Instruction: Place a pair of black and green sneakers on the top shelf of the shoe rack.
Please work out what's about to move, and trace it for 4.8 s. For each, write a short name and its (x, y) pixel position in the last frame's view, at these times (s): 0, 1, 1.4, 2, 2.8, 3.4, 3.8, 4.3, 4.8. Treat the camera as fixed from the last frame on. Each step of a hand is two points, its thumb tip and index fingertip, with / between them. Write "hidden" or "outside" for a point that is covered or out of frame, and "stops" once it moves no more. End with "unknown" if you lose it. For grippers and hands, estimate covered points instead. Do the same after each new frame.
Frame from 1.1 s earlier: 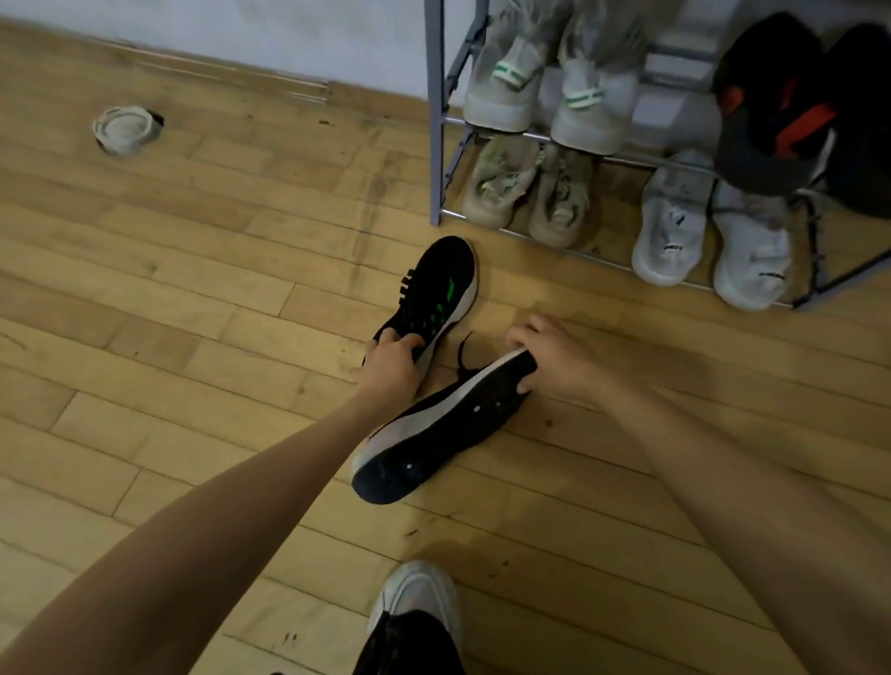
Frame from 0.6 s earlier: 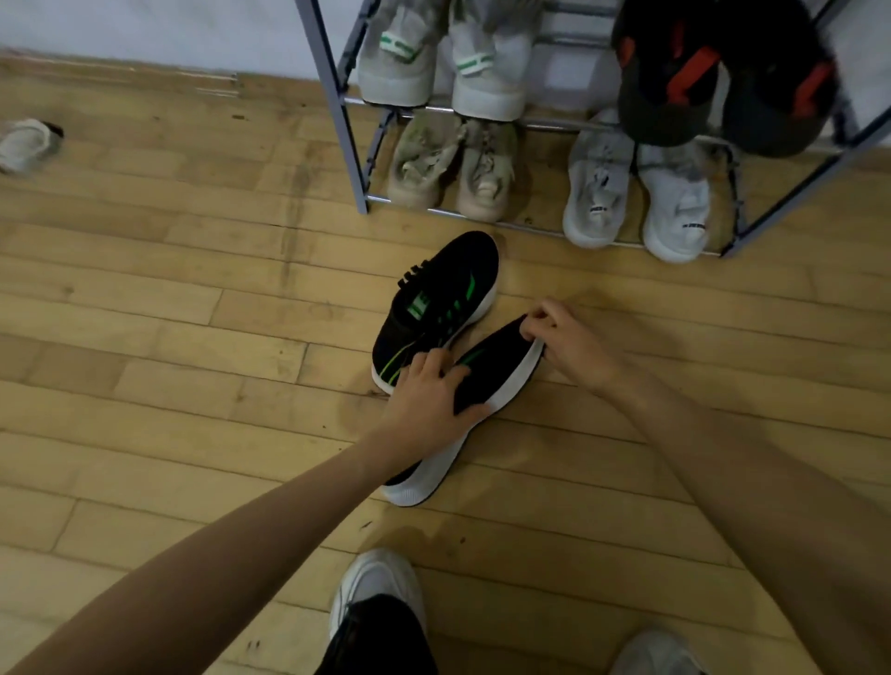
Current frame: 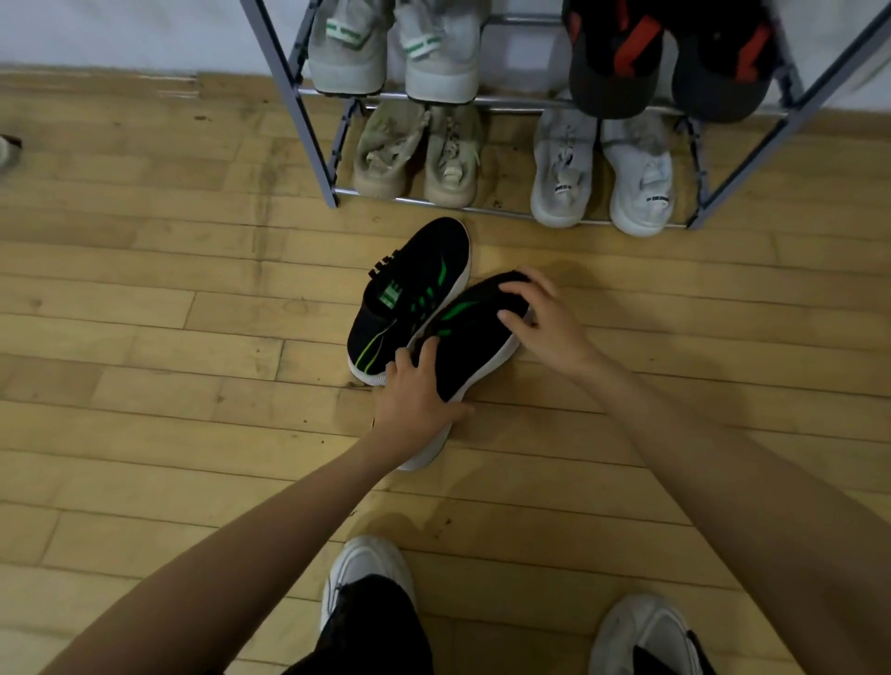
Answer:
black and green sneaker: (411, 299) (410, 301) (497, 336) (516, 331) (583, 271) hidden hidden hidden hidden
black and green sneaker with loose laces: (459, 356) (324, 305) (393, 309) (435, 313) (474, 249) outside hidden hidden outside
left hand: (472, 403)/(432, 333) (356, 309)/(304, 292) (422, 317)/(370, 300) (464, 375)/(392, 317) (488, 341)/(444, 273) outside unknown
right hand: (502, 309)/(500, 282) (428, 317)/(451, 298) (540, 337)/(534, 327) (477, 390)/(543, 330) (532, 347)/(589, 293) outside unknown

